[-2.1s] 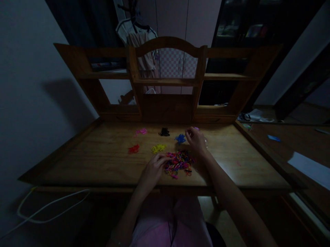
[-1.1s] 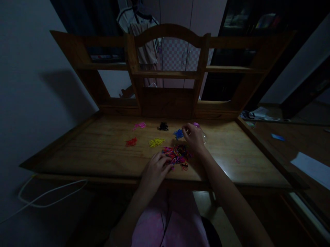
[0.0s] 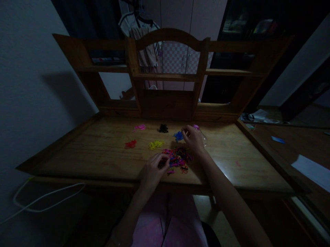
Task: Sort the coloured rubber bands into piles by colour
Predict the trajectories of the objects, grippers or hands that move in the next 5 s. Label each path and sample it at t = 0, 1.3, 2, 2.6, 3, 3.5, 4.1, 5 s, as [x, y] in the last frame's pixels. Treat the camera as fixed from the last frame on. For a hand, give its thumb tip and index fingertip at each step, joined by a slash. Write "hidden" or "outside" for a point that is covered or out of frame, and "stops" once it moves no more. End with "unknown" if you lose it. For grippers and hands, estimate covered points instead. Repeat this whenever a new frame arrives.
pink rubber band: [169, 158] [163, 152] [163, 152] [150, 139] [127, 138] [137, 124] hidden hidden
blue rubber band: hidden [164, 155] [165, 155] [168, 145] [167, 143] [170, 140] [179, 135] hidden
left hand: [167, 161]/[169, 160] [163, 156]/[163, 153] [163, 156]/[165, 153] [149, 141]/[149, 140] [129, 139]/[129, 139] [138, 124]/[139, 123] [163, 150]/[167, 151] [166, 165]/[167, 163]
right hand: [184, 131]/[182, 132] [168, 154]/[166, 154] [168, 155]/[166, 154] [171, 146]/[169, 143] [171, 143]/[170, 142] [173, 140]/[172, 140] [182, 134]/[180, 136] [182, 132]/[181, 134]

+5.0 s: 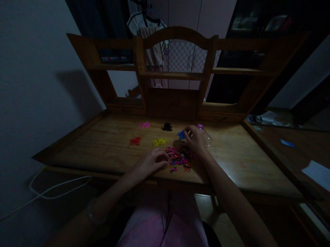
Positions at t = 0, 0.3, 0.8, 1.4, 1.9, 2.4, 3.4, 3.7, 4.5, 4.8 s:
yellow rubber band: hidden hidden [176, 164] [158, 140] hidden hidden hidden hidden hidden hidden
red rubber band: hidden hidden hidden hidden hidden [177, 152] [172, 142] [174, 141] [151, 137] [137, 140]
left hand: [169, 162]/[170, 160] [176, 167]/[178, 169] [177, 166]/[176, 166] [159, 138]/[159, 139] [177, 157]/[181, 156] [178, 154]/[178, 155] [173, 143]/[174, 143] [173, 141]/[172, 141] [151, 137]/[149, 137] [135, 140]/[135, 140]
right hand: [186, 131]/[185, 133] [185, 131]/[184, 132] [185, 132]/[184, 133] [185, 132]/[184, 133] [186, 131]/[184, 133] [186, 131]/[184, 133] [174, 141]/[175, 143] [174, 146]/[174, 144] [176, 144]/[176, 146] [178, 157]/[175, 154]

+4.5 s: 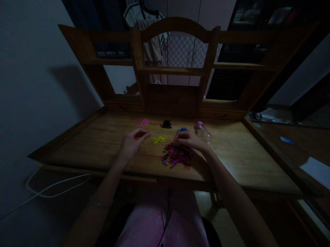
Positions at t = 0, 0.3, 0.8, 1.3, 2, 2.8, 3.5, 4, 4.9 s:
red rubber band: [150, 134] [135, 137] hidden hidden hidden hidden hidden hidden hidden
red rubber band: hidden hidden hidden [174, 149] [146, 139] hidden hidden hidden hidden
black rubber band: hidden hidden [175, 156] [176, 151] [174, 148] [169, 123] hidden hidden hidden
left hand: [150, 134]/[148, 134] [134, 137]/[133, 138] [151, 141]/[152, 141] [176, 153]/[176, 149] [146, 139]/[144, 138] [153, 157]/[155, 156] [156, 154]/[156, 155] stops
right hand: [176, 141]/[176, 143] [177, 154]/[175, 151] [179, 158]/[176, 156] [177, 153]/[175, 151] [176, 149]/[175, 148] [170, 124]/[170, 123] [179, 146]/[178, 146] [187, 147]/[185, 143] [186, 152]/[182, 151]

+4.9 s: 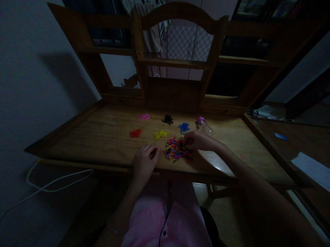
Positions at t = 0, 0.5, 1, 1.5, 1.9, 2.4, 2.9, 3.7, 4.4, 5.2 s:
black rubber band: [184, 145] [188, 136] [179, 127] [170, 118] hidden hidden hidden hidden hidden hidden
left hand: [159, 149]/[159, 150] [160, 149]/[160, 150] [160, 149]/[160, 150] [159, 150]/[160, 151] [160, 150]/[160, 151] [161, 152]/[162, 153] [170, 148]/[172, 147] [165, 145]/[167, 144] [170, 147]/[175, 146] [173, 151]/[178, 149]
right hand: [189, 147]/[185, 146] [189, 134]/[189, 133] [181, 125]/[181, 123] [173, 115]/[170, 111] [189, 136]/[184, 133] [193, 144]/[184, 143] [194, 142]/[191, 140] [190, 120]/[186, 118] [195, 123]/[191, 120] [195, 123]/[191, 120]

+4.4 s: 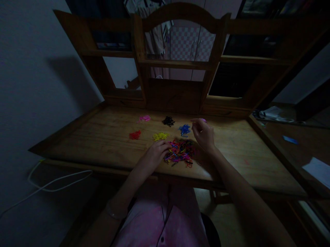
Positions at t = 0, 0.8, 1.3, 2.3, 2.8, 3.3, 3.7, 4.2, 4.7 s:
yellow rubber band: hidden hidden [173, 146] [174, 143] [160, 133] hidden hidden hidden hidden
blue rubber band: hidden hidden hidden hidden hidden hidden hidden [176, 136] [183, 131]
red rubber band: hidden hidden hidden hidden hidden hidden [170, 144] [174, 137] [176, 138]
left hand: [169, 150]/[174, 149] [171, 154]/[177, 152] [172, 147]/[173, 145] [174, 144]/[173, 141] [160, 133]/[162, 132] [171, 138]/[174, 137] [166, 148]/[171, 147] [173, 138]/[178, 138] [173, 142]/[180, 140]
right hand: [195, 126]/[191, 122] [195, 125]/[191, 122] [195, 126]/[190, 123] [178, 142]/[179, 142] [183, 133]/[180, 133] [180, 137]/[178, 135] [175, 145]/[174, 143] [178, 139]/[176, 136] [186, 130]/[183, 130]

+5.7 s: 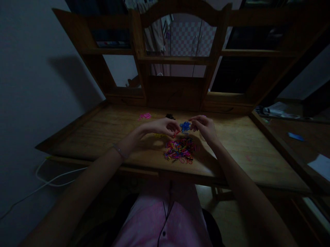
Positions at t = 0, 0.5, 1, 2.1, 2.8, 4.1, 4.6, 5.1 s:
red rubber band: [176, 134] [134, 128] [136, 132] hidden hidden hidden hidden hidden
red rubber band: hidden hidden hidden hidden [171, 143] [176, 138] [174, 138] [136, 131]
left hand: [175, 136]/[181, 133] [136, 129]/[137, 126] [136, 126]/[139, 123] [172, 145]/[174, 145] [170, 145]/[173, 144] [175, 141]/[175, 139] [173, 141]/[172, 140] [136, 131]/[135, 132]
right hand: [193, 120]/[189, 121] [191, 122]/[188, 122] [192, 123]/[188, 123] [192, 122]/[188, 123] [181, 133]/[179, 132] [179, 138]/[179, 137] [181, 134]/[181, 134] [183, 131]/[183, 131]

